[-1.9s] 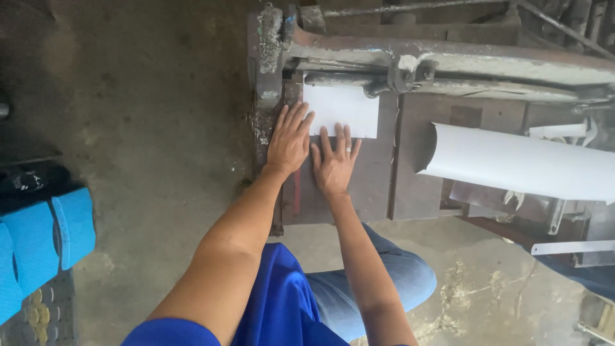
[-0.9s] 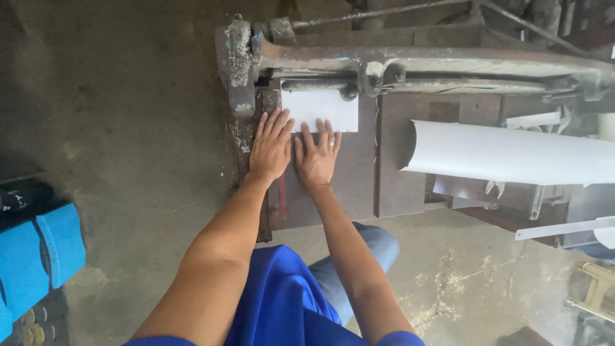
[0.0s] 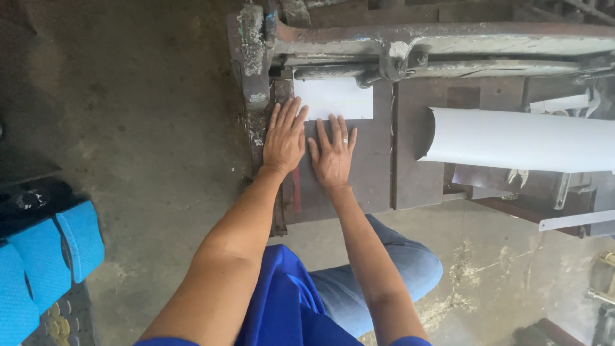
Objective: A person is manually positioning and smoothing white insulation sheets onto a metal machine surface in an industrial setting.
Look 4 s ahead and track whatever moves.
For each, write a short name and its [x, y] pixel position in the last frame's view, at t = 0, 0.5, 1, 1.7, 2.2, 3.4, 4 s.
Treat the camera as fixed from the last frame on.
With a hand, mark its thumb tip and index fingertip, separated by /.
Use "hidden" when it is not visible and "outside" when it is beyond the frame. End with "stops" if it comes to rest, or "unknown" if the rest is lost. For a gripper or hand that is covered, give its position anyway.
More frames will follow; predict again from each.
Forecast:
small white insulation sheet: [333, 97] [333, 90] [334, 89] [334, 90] [332, 84] stops
right hand: [308, 138]/[317, 120] [307, 122]/[316, 106] [308, 121]/[316, 106] [306, 122]/[311, 105] [304, 110]/[310, 91] stops

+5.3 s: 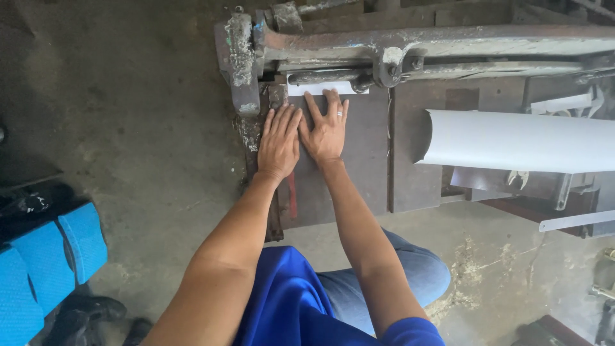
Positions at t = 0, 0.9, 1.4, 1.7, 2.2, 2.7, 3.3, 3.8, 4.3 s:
small white insulation sheet: [328, 87] [326, 88] [340, 110] [370, 143] [370, 143] [380, 211] [362, 252] [325, 223] [319, 208]
left hand: [296, 131]/[301, 110] [297, 131]/[300, 110] [294, 131]/[298, 110] [296, 128]/[299, 108] [322, 129]/[324, 122] [360, 208]/[362, 199] [323, 253]/[326, 239] [284, 195]/[280, 183] [268, 185]/[266, 168]
right hand: [299, 113]/[305, 92] [298, 114]/[305, 93] [313, 129]/[321, 119] [377, 231]/[387, 223] [369, 280]/[369, 282] [406, 271]/[377, 240] [373, 231]/[374, 214] [349, 226]/[350, 219] [349, 216]/[348, 208]

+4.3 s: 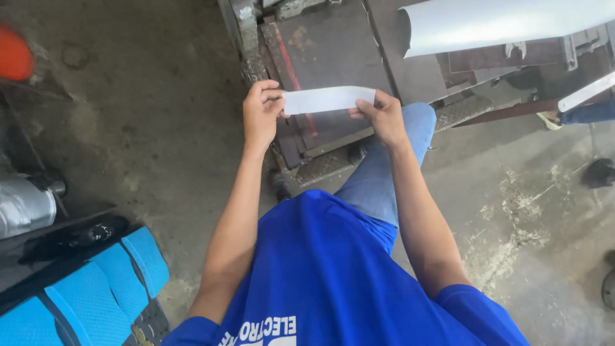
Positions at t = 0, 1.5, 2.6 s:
small white insulation sheet: [329, 99] [315, 40] [302, 18]
left hand: [282, 100]/[276, 85] [328, 73]/[312, 52] [319, 52]/[303, 26]
right hand: [358, 101]/[355, 96] [340, 43]/[340, 31] [312, 37]/[309, 22]

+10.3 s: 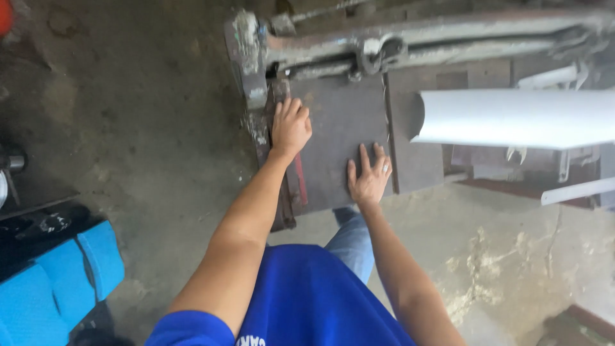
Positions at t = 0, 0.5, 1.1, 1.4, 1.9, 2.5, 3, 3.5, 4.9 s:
large curled white insulation sheet: [519, 117] [519, 117] [519, 117] [519, 117] [519, 117] [519, 117] [519, 117] [519, 117] [307, 247]
left hand: [304, 116]/[303, 122] [322, 136]/[328, 128] [326, 106]/[326, 78] [325, 92]/[323, 63] [325, 73]/[319, 52] [323, 75]/[320, 60] [331, 95]/[324, 86] [314, 185]/[314, 168] [185, 231]/[180, 218]
right hand: [350, 162]/[362, 146] [351, 164]/[362, 148] [355, 161]/[362, 149] [361, 162]/[365, 154] [366, 161]/[368, 153] [365, 164]/[367, 158] [366, 164]/[367, 158] [415, 146]/[430, 155] [321, 327]/[352, 289]

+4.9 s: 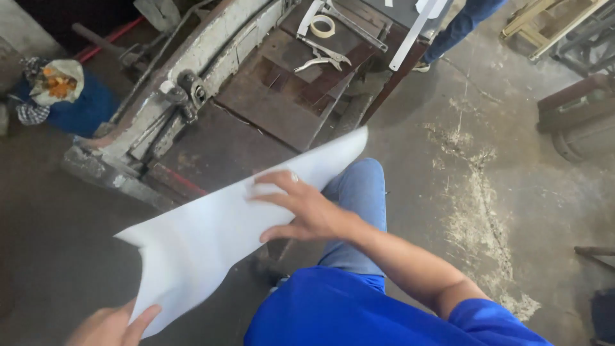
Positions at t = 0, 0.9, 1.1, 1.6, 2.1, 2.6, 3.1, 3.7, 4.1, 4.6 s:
large curled white insulation sheet: [235, 223] [252, 181] [236, 176] [222, 168] [218, 164] [219, 164] [217, 161] [217, 163] [216, 160] [212, 158]
left hand: [157, 303]/[154, 303] [248, 185]/[227, 174] [223, 176]/[201, 168] [203, 163]/[183, 154] [206, 161]/[179, 153] [201, 165]/[181, 156] stops
right hand: [262, 245]/[248, 203] [260, 158]/[269, 140] [238, 185]/[230, 163] [222, 190]/[218, 169] [219, 183]/[213, 166] [191, 160]/[183, 150] [243, 197]/[234, 181] [241, 196]/[233, 178] [242, 196]/[233, 179] [237, 194]/[228, 178]

